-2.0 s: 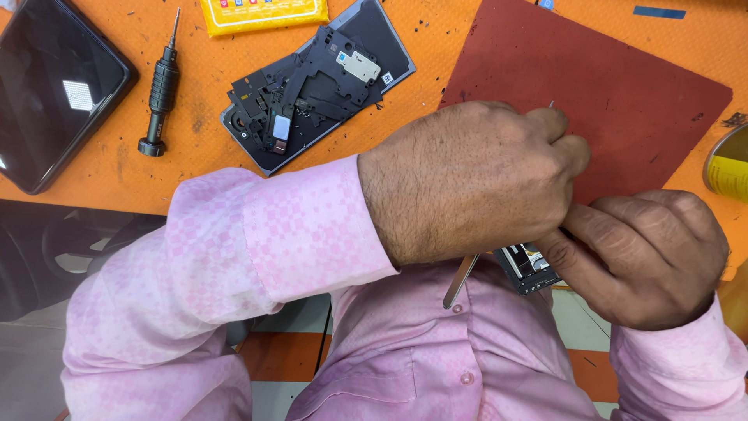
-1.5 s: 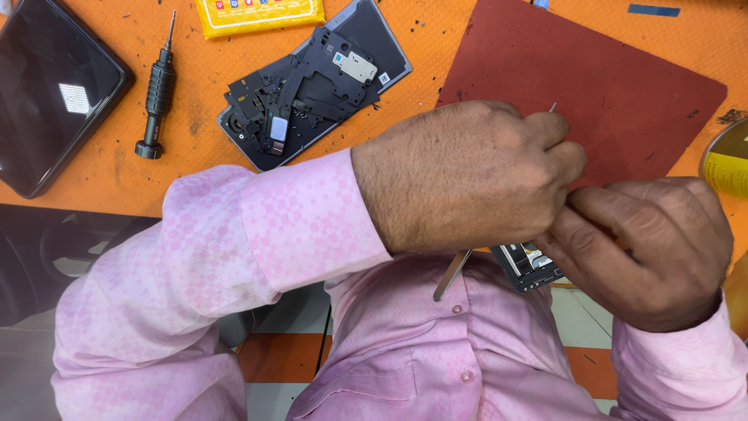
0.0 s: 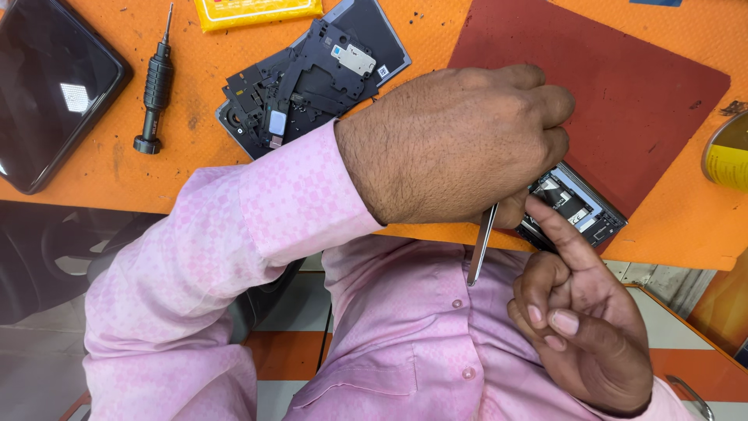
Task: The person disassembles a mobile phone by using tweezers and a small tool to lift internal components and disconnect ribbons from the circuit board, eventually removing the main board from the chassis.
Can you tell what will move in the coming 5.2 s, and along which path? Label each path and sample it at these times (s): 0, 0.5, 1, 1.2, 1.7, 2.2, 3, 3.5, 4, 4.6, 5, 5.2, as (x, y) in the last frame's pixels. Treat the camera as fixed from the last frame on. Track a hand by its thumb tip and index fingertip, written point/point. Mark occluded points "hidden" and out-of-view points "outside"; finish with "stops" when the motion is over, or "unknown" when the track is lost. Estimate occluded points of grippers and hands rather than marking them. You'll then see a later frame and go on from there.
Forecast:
metal tweezers: (487, 220) (488, 219) (491, 216) (490, 214) (452, 230) (362, 268) (382, 261) (420, 213) (418, 216) (389, 264) stops
left hand: (506, 215)/(521, 163) (508, 204)/(518, 158) (514, 209)/(520, 157) (517, 208)/(517, 155) (507, 192)/(509, 144) (401, 235)/(388, 221) (418, 226)/(406, 216) (416, 225)/(415, 230) (421, 230)/(413, 227) (424, 223)/(405, 220) (427, 225)/(409, 221) (428, 229)/(413, 222)
right hand: (564, 319)/(531, 207) (581, 339)/(525, 208) (520, 319)/(521, 199) (562, 340)/(517, 198) (573, 343)/(522, 202) (574, 340)/(513, 197) (572, 338)/(516, 194) (578, 337)/(518, 193) stops

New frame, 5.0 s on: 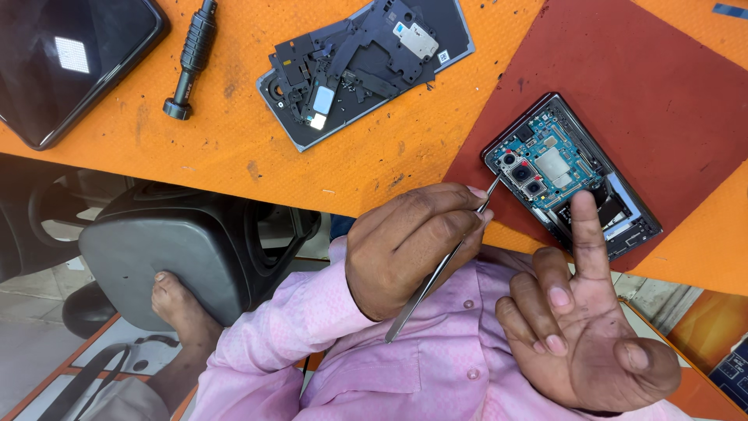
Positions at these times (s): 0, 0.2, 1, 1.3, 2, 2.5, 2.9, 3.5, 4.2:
left hand: (486, 222)/(474, 215) (485, 225)/(478, 216) (483, 231)/(473, 219) (481, 231)/(471, 219) (483, 230)/(475, 217) (486, 229)/(472, 218) (484, 229)/(470, 221) (480, 214)/(463, 216) (502, 206)/(485, 198)
right hand: (635, 355)/(575, 198) (636, 351)/(575, 198) (541, 205)/(627, 144) (543, 200)/(632, 135) (541, 208)/(642, 133) (550, 204)/(663, 113) (553, 199)/(650, 123) (544, 198)/(628, 130) (531, 207)/(619, 150)

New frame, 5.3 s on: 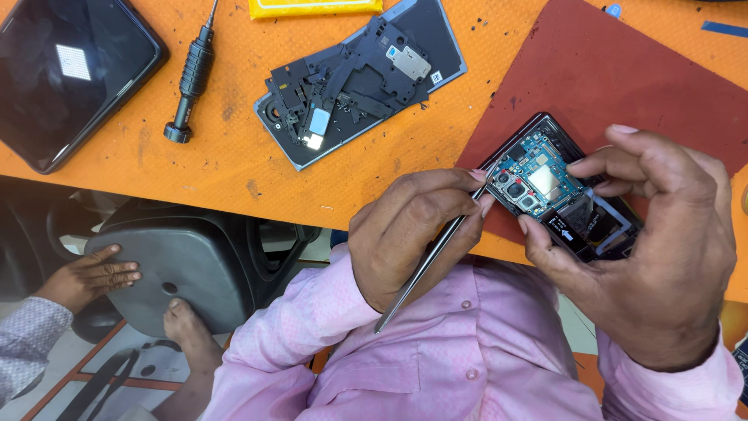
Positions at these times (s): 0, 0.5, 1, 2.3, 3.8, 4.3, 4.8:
metal tweezers: (435, 249) (433, 245) (405, 228) (415, 110) (396, 125) (387, 130) (301, 209)
opened phone chassis: (561, 196) (564, 198) (565, 202) (567, 207) stops
blue main board with cameras: (534, 178) (539, 179) (536, 183) (539, 188) (539, 195) (538, 187) (534, 185)
left hand: (483, 204)/(468, 202) (479, 209)/(465, 195) (462, 192)/(450, 171) (462, 150)/(463, 120) (453, 157)/(444, 133) (451, 158)/(437, 139) (382, 210)/(353, 188)
right hand: (526, 214)/(623, 134) (534, 203)/(608, 146) (535, 217)/(614, 160) (535, 225)/(622, 161) (537, 224)/(650, 166) (539, 211)/(647, 162) (532, 222)/(681, 163)

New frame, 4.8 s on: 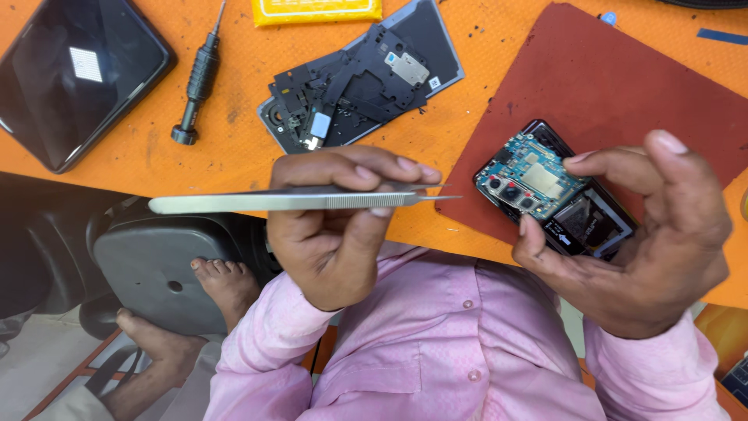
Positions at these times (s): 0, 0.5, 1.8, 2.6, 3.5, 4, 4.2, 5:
metal tweezers: (306, 201) (170, 243) (365, 266) (472, 135) (473, 172) stops
opened phone chassis: (559, 199) (559, 199) (559, 199) (568, 199) (567, 218) (568, 215) (645, 195) (610, 194)
blue main board with cameras: (529, 178) (512, 192) (347, 69) stops
left hand: (384, 200)/(356, 178) (252, 225)/(223, 216) (391, 236)/(351, 255) (444, 189)/(458, 173) (513, 277)/(501, 238) (568, 321)/(533, 235) (591, 320)/(552, 176) (551, 253)/(618, 142)
right hand: (529, 216)/(666, 151) (530, 236)/(557, 151) (661, 224)/(725, 190) (559, 261)/(643, 205) (566, 280)/(628, 215) (577, 333)/(616, 226) (580, 359)/(649, 212) outside/(607, 190)

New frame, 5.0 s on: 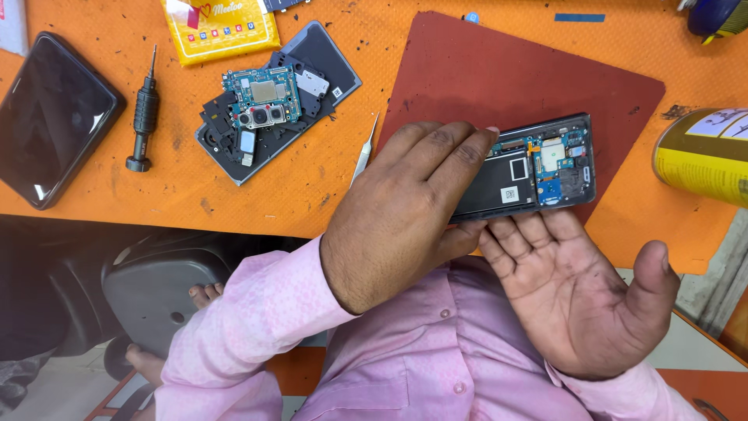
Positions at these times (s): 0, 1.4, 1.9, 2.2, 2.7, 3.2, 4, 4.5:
metal tweezers: (363, 158) (363, 158) (363, 158) (363, 158) (363, 158) (363, 158) (361, 177) (349, 195)
opened phone chassis: (497, 173) (503, 231) (477, 229) (503, 237) (515, 212) (501, 179) (492, 173) (475, 172)
left hand: (468, 234)/(489, 128) (462, 262)/(479, 239) (446, 272)/(471, 251) (451, 268)/(478, 240) (460, 213)/(484, 185) (455, 224)/(483, 142) (385, 210)/(360, 176) (349, 217)/(331, 204)
right hand: (666, 247)/(517, 175) (542, 256)/(559, 205) (511, 263)/(504, 207) (527, 255)/(532, 201) (560, 212)/(541, 193) (556, 186)/(593, 147) (505, 205)/(539, 152) (439, 219)/(472, 148)

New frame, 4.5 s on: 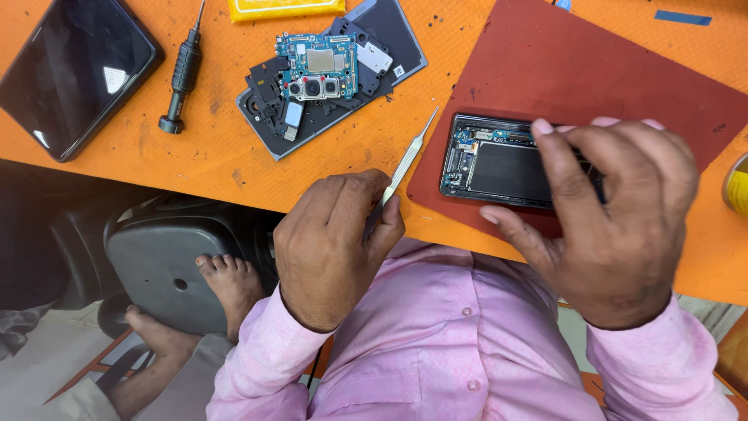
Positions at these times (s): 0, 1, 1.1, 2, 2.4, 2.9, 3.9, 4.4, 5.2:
metal tweezers: (396, 177) (422, 114) stops
left hand: (393, 201)/(378, 185) (474, 203)/(451, 121) (473, 202)/(452, 118) (468, 202)/(450, 122) (468, 202)/(450, 122) (469, 202)/(448, 121) (469, 204)/(450, 122) (470, 205)/(451, 123) (472, 209)/(448, 123)
right hand: (491, 212)/(543, 139) (519, 247)/(506, 147) (521, 244)/(505, 147) (556, 216)/(506, 143) (546, 227)/(505, 146) (549, 222)/(505, 145) (548, 223)/(522, 139) (529, 231)/(520, 144) (532, 218)/(520, 135)

